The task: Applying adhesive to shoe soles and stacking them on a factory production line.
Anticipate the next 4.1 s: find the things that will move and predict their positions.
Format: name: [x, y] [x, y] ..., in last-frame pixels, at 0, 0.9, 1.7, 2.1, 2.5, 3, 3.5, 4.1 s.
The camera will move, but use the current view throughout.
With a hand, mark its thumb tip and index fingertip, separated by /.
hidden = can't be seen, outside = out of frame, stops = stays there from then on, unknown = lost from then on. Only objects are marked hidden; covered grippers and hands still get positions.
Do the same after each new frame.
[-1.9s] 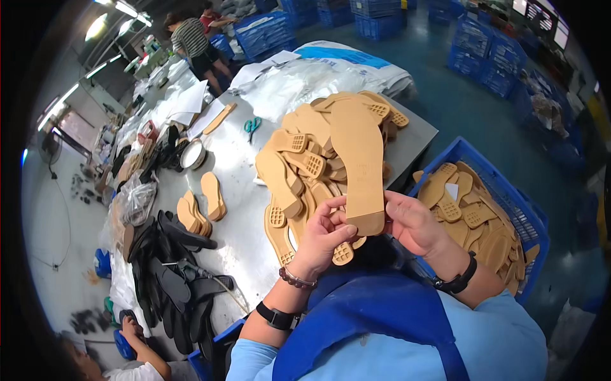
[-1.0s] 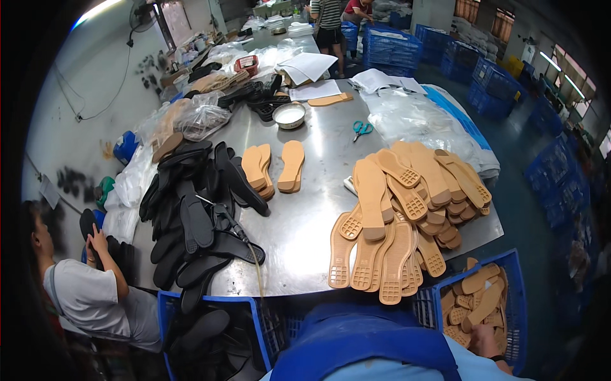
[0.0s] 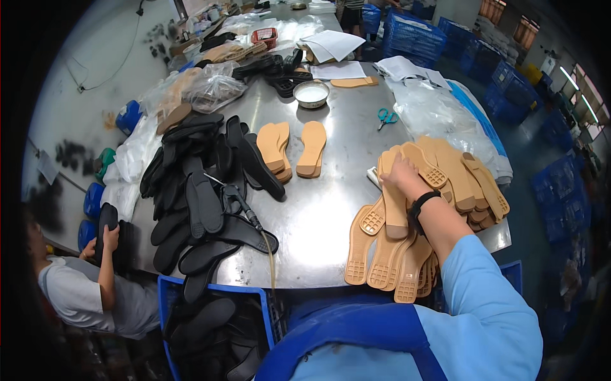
tan shoe sole: [394, 196] [371, 210] stops
tan shoe sole: hidden hidden [321, 83] [316, 81] [334, 75] [355, 78] [355, 80] [361, 68]
left hand: [288, 376]/[294, 365] [298, 360]/[300, 343] [304, 222]/[300, 201] [303, 227]/[300, 212] [304, 227]/[300, 212] [301, 224]/[300, 203] [300, 225]/[298, 205] [302, 219]/[301, 202]
right hand: [385, 177]/[399, 153] [370, 183]/[363, 168] [337, 91]/[335, 86] [318, 86]/[316, 81] [347, 70]/[346, 72] [381, 73]/[378, 78] [369, 79]/[382, 78] [378, 81]/[379, 77]

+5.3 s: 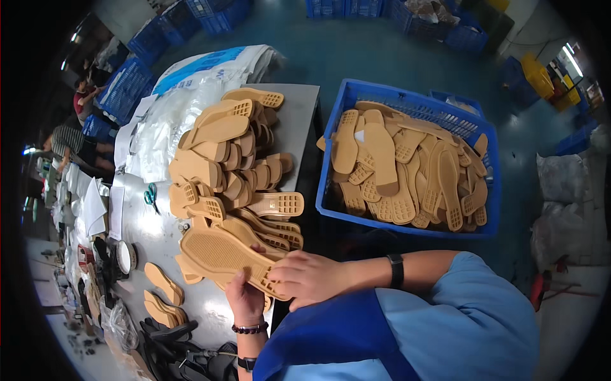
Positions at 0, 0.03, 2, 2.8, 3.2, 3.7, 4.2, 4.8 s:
white adhesive roller with metal handle: hidden hidden [190, 238] [104, 264] [123, 266] [123, 263] [123, 260] [112, 248]
left hand: [240, 271]/[242, 246] [247, 268]/[247, 242] [212, 316]/[203, 311] [217, 303]/[208, 298] [218, 304]/[208, 299] [219, 304]/[208, 299] [220, 302]/[208, 298] [215, 304]/[206, 298]
right hand: [291, 302]/[281, 289] [300, 303]/[288, 286] [193, 225]/[190, 218] [106, 251]/[103, 244] [123, 255]/[121, 256] [123, 249]/[121, 249] [129, 252]/[123, 248] [112, 234]/[113, 231]

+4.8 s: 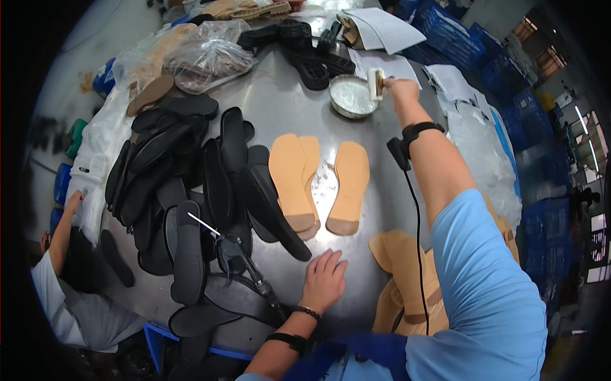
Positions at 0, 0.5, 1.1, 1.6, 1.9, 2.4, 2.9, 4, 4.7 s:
white adhesive roller with metal handle: [377, 84] [503, 230] [471, 291] [479, 281] [475, 283] [432, 256] [402, 325] [400, 322] [406, 281]
tan shoe sole: [411, 276] [411, 276] [414, 262] [430, 254] [424, 301] [432, 315] [425, 308] [355, 296] [374, 306]
tan shoe sole: [448, 301] [448, 301] [448, 301] [448, 301] [448, 301] [448, 301] [448, 301] [448, 301] [425, 313]
left hand: [340, 276]/[346, 263] [346, 271]/[348, 258] [418, 272]/[398, 262] [419, 272]/[406, 246] [401, 310]/[395, 283] [401, 336]/[402, 302] [381, 331]/[371, 301] [309, 304]/[297, 280] [392, 326]/[396, 290]
right hand: [389, 82]/[390, 81] [513, 240]/[502, 235] [486, 293]/[479, 286] [495, 282]/[488, 276] [488, 285]/[485, 275] [433, 259]/[439, 253] [405, 330]/[409, 319] [412, 317]/[418, 308] [416, 272]/[422, 264]

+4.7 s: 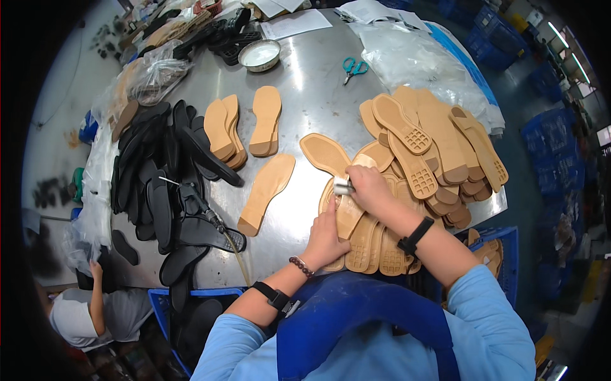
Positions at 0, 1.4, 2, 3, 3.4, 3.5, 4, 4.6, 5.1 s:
white adhesive roller with metal handle: [344, 187] hidden [348, 149] [416, 239] [400, 241] [386, 243] [370, 245] [386, 205] [317, 189]
tan shoe sole: [351, 206] [347, 101] stops
tan shoe sole: [327, 156] [321, 197] [325, 199] [267, 197] stops
tan shoe sole: [374, 157] [374, 157] [374, 157] [332, 209] [331, 224] [327, 225] [289, 199] [340, 206] [331, 227]
tan shoe sole: hidden hidden hidden [367, 220] [362, 220] [347, 215] [330, 215] [316, 206] [308, 218]
tan shoe sole: hidden hidden hidden [399, 228] [399, 228] [382, 225] [365, 217] [343, 226] [326, 233]
left hand: [347, 241]/[332, 196] [296, 234]/[283, 214] [327, 210]/[321, 205] [324, 245]/[309, 218] [325, 229]/[310, 219] [321, 228]/[313, 220] [283, 223]/[277, 214] [330, 242]/[315, 210] [310, 258]/[274, 230]
right hand: [353, 176]/[354, 165] [317, 212]/[315, 205] [352, 153]/[363, 137] [424, 230]/[428, 227] [412, 225]/[405, 226] [399, 227]/[391, 228] [377, 231]/[374, 228] [394, 195]/[397, 189] [323, 189]/[320, 180]

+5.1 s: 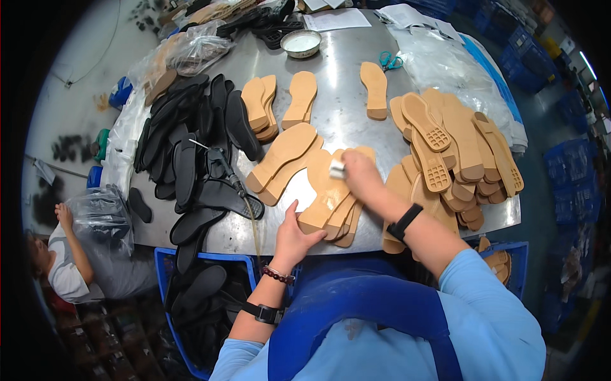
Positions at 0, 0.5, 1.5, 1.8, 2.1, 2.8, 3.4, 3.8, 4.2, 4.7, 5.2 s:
white adhesive roller with metal handle: [339, 170] [337, 142] [388, 153] [349, 186] [350, 147] [378, 197] [337, 204] [326, 139] [328, 220] [342, 204] [371, 141]
tan shoe sole: [346, 208] [346, 208] [346, 208] [346, 208] [346, 208] [346, 208] [346, 208] [346, 208] [346, 208] [346, 208] [352, 180]
tan shoe sole: [327, 195] [331, 192] [356, 116] [357, 87] stops
tan shoe sole: [340, 213] [340, 213] [340, 213] [340, 213] [341, 193] [344, 175] [366, 72] stops
tan shoe sole: [319, 170] [319, 170] [319, 170] [319, 170] [319, 170] [319, 170] [319, 170] [325, 186] [326, 185] [349, 106] [381, 84]
left hand: [322, 234]/[292, 202] [325, 228]/[293, 195] [332, 128]/[326, 115] [324, 145]/[308, 134] [325, 221]/[317, 207] [320, 185]/[321, 175] [309, 179]/[296, 167] [331, 222]/[331, 213] [312, 204]/[325, 204] [333, 127]/[334, 119] [350, 230]/[344, 184]
right hand: [345, 170]/[343, 161] [338, 144]/[338, 138] [385, 150]/[398, 141] [357, 191]/[363, 173] [355, 149]/[355, 136] [381, 200]/[389, 184] [344, 205]/[344, 187] [332, 140]/[328, 131] [336, 214]/[333, 191] [353, 201]/[354, 184] [374, 145]/[382, 131]

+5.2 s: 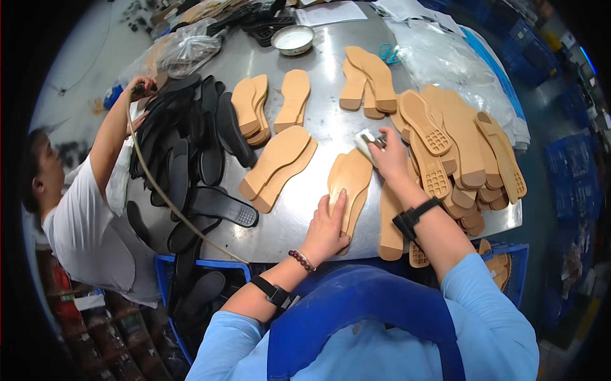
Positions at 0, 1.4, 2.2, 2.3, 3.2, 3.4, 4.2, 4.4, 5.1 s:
white adhesive roller with metal handle: [369, 143] [366, 138] [367, 137] [370, 135] [367, 132] [383, 140] [421, 201] [397, 204] [411, 237]
tan shoe sole: [349, 186] [274, 164] [274, 164] [274, 164] [274, 164] [274, 164] [274, 164] [277, 159] [333, 232]
tan shoe sole: [356, 208] [345, 192] [348, 192] [348, 191] [347, 191] [363, 189] [394, 76] stops
tan shoe sole: hidden [347, 225] hidden hidden hidden [342, 183] [381, 77] stops
left hand: [348, 236]/[341, 190] [333, 235]/[308, 196] [342, 241]/[342, 216] [343, 243]/[342, 218] [339, 241]/[334, 215] [342, 243]/[343, 215] [343, 146]/[326, 114] [278, 198]/[257, 167] [289, 271]/[309, 245]
right hand: [372, 146]/[381, 132] [369, 141]/[374, 126] [372, 139]/[378, 125] [374, 138]/[381, 125] [371, 131]/[378, 119] [385, 142]/[395, 128] [423, 204]/[434, 188] [398, 207]/[408, 189] [411, 239]/[426, 226]

